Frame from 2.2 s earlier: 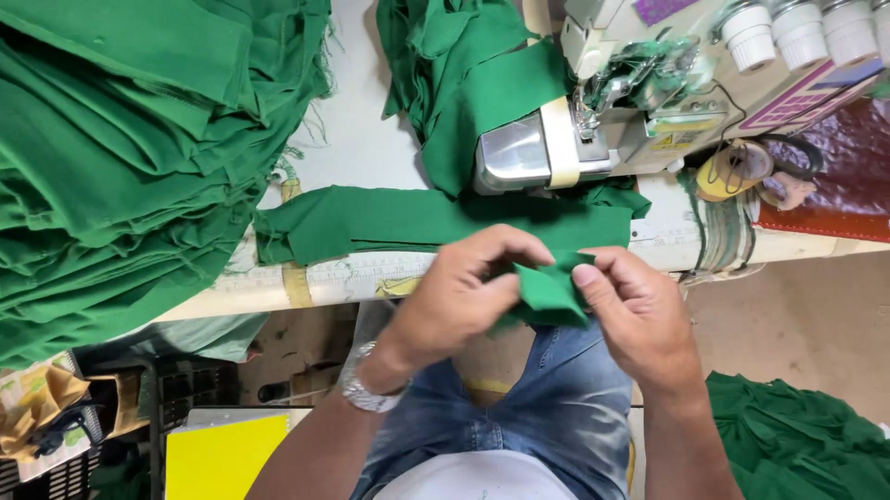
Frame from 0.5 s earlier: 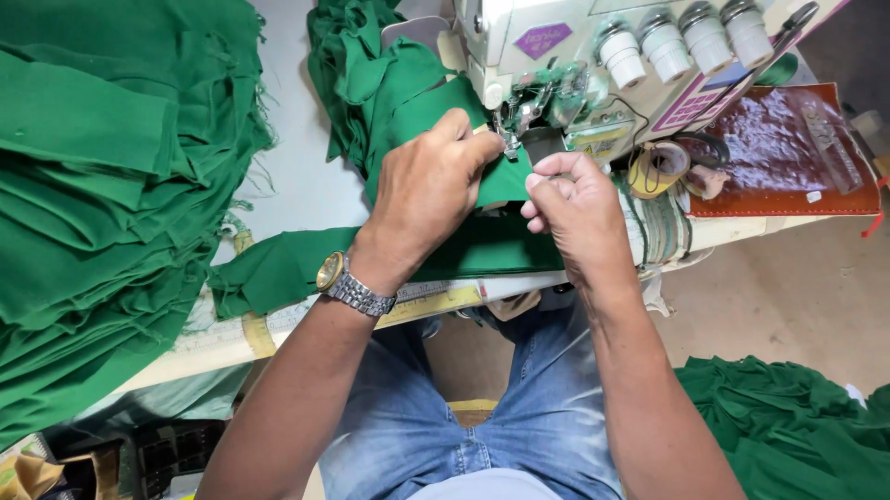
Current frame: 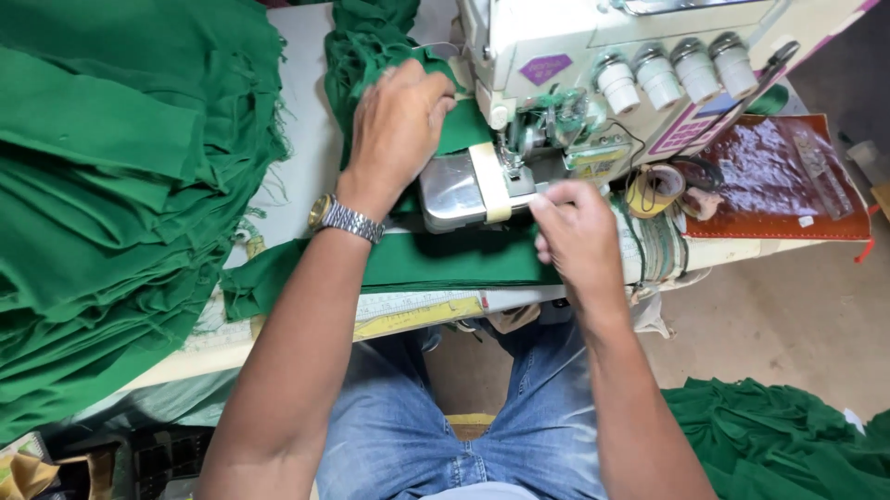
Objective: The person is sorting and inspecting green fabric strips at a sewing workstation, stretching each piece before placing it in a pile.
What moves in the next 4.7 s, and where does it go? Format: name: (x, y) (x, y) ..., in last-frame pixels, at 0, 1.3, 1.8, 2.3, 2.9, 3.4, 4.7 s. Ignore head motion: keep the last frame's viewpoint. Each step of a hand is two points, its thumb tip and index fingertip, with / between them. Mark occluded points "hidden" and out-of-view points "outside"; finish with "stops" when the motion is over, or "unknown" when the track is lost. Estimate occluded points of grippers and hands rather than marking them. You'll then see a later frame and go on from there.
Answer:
green fabric strip: (456, 128) (437, 128) (437, 128) (437, 128) (437, 128) (437, 128) hidden
green fabric strip: (424, 261) (496, 269) (562, 342) (545, 386) (473, 332) (477, 337) (476, 128)
left hand: (449, 103)/(442, 100) (303, 282)/(339, 233) (568, 419)/(558, 323) (289, 396)/(312, 372) (495, 312)/(489, 318) (501, 316)/(474, 319) (474, 109)/(475, 110)
right hand: (538, 201)/(544, 204) (636, 267)/(615, 277) (683, 330)/(647, 328) (670, 315)/(664, 315) (511, 318)/(503, 319) (514, 325)/(516, 342) (538, 178)/(546, 180)

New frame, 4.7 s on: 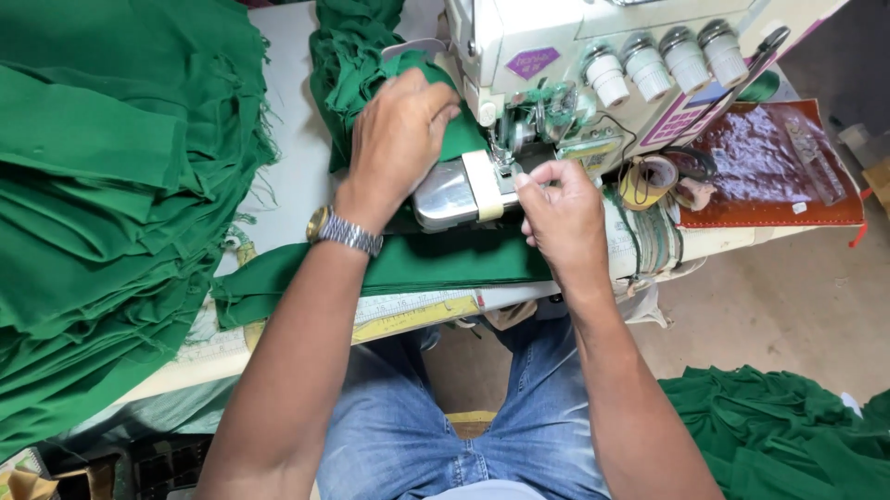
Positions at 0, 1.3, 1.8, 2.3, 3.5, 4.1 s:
green fabric strip: (456, 132) (424, 140) (424, 140) (424, 140) (424, 140) hidden
green fabric strip: (424, 264) (479, 247) (423, 320) (501, 349) (503, 199) (458, 131)
left hand: (454, 112)/(455, 113) (331, 283)/(350, 229) (284, 302)/(309, 307) (499, 339)/(514, 330) (496, 172)/(505, 181) (454, 107)/(446, 103)
right hand: (522, 180)/(530, 182) (619, 215)/(620, 202) (557, 281)/(564, 299) (524, 320)/(510, 316) (535, 197)/(539, 188) (532, 198)/(533, 200)

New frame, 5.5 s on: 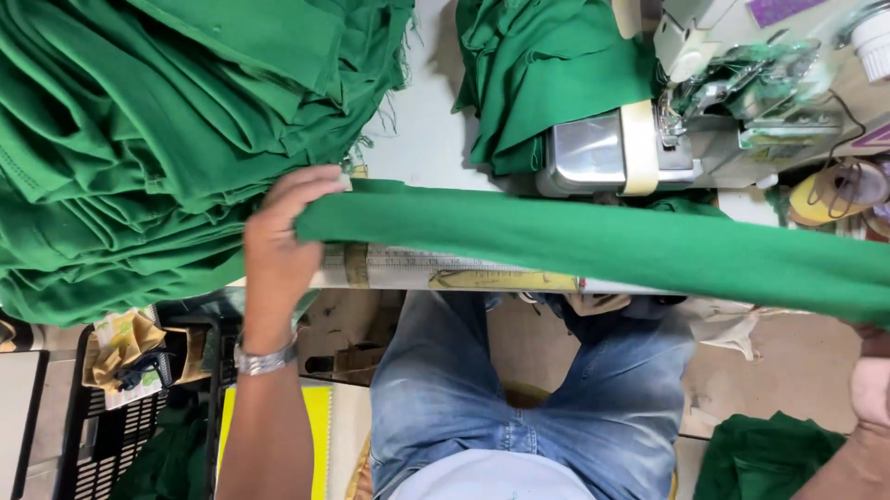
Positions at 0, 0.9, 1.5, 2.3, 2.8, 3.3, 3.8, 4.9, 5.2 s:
green fabric strip: (598, 243) (624, 335) (678, 215) (627, 80) (599, 90) stops
green fabric strip: hidden (513, 230) (513, 230) (513, 230) (516, 223) (519, 222) (625, 245) (649, 297) (654, 303)
left hand: (314, 220)/(336, 182) (641, 299)/(627, 303) (663, 189)/(680, 194) (626, 56)/(625, 55) (680, 252)/(689, 244) (689, 266)/(699, 246) (341, 195)/(352, 177) (648, 326)/(628, 300) (634, 355)/(667, 345)

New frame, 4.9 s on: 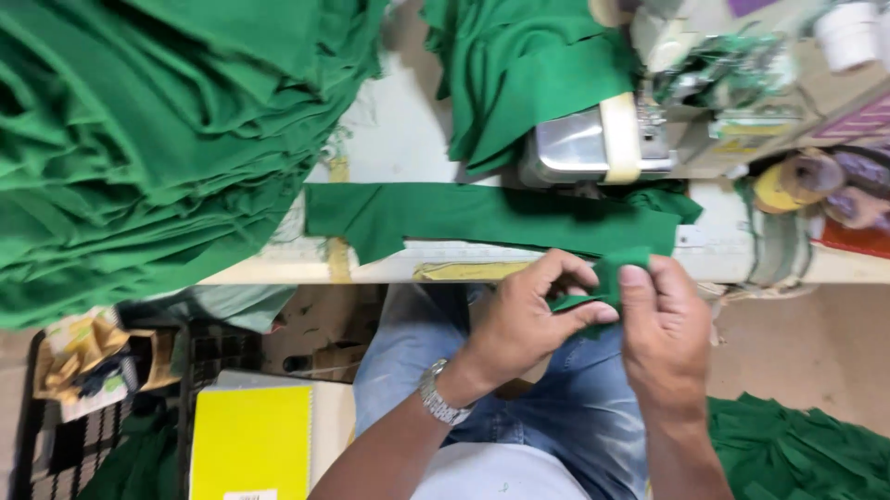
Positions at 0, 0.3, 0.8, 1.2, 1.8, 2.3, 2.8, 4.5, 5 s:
green fabric strip: (609, 282) (613, 288) (577, 318) (588, 335) (575, 333) (604, 288) (635, 154) (578, 89) (578, 89)
green fabric strip: (487, 215) (487, 215) (487, 215) (487, 215) (487, 215) (487, 215) (487, 215) (639, 302) (739, 400)
left hand: (609, 310)/(590, 286) (597, 339)/(626, 327) (593, 306)/(605, 292) (602, 319)/(620, 313) (591, 314)/(577, 278) (599, 268)/(602, 248) (634, 115)/(632, 133) (375, 262)/(416, 231) (624, 417)/(662, 339)
right hand: (631, 268)/(623, 281) (643, 268)/(633, 275) (606, 295)/(586, 292) (609, 313)/(591, 304) (596, 322)/(576, 310) (633, 275)/(613, 267) (659, 160)/(666, 155) unknown

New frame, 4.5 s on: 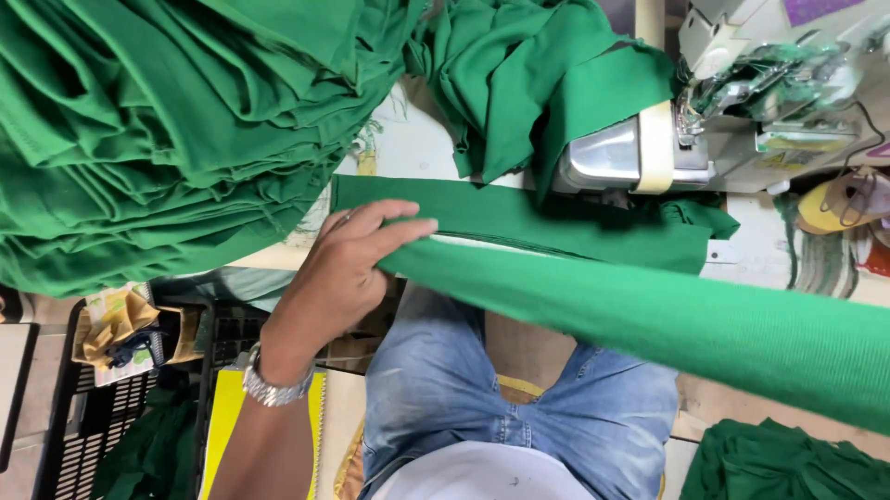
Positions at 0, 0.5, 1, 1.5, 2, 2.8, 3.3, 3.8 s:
green fabric strip: (654, 317) (753, 427) (577, 354) (594, 329) (592, 309) (673, 161) (598, 79) (598, 79)
left hand: (389, 257)/(432, 229) (630, 433)/(676, 357) (335, 324)/(322, 300) (611, 300)/(600, 309) (606, 300)/(600, 285) (656, 118)/(668, 134) (653, 158)/(665, 161) (681, 255)/(680, 256)

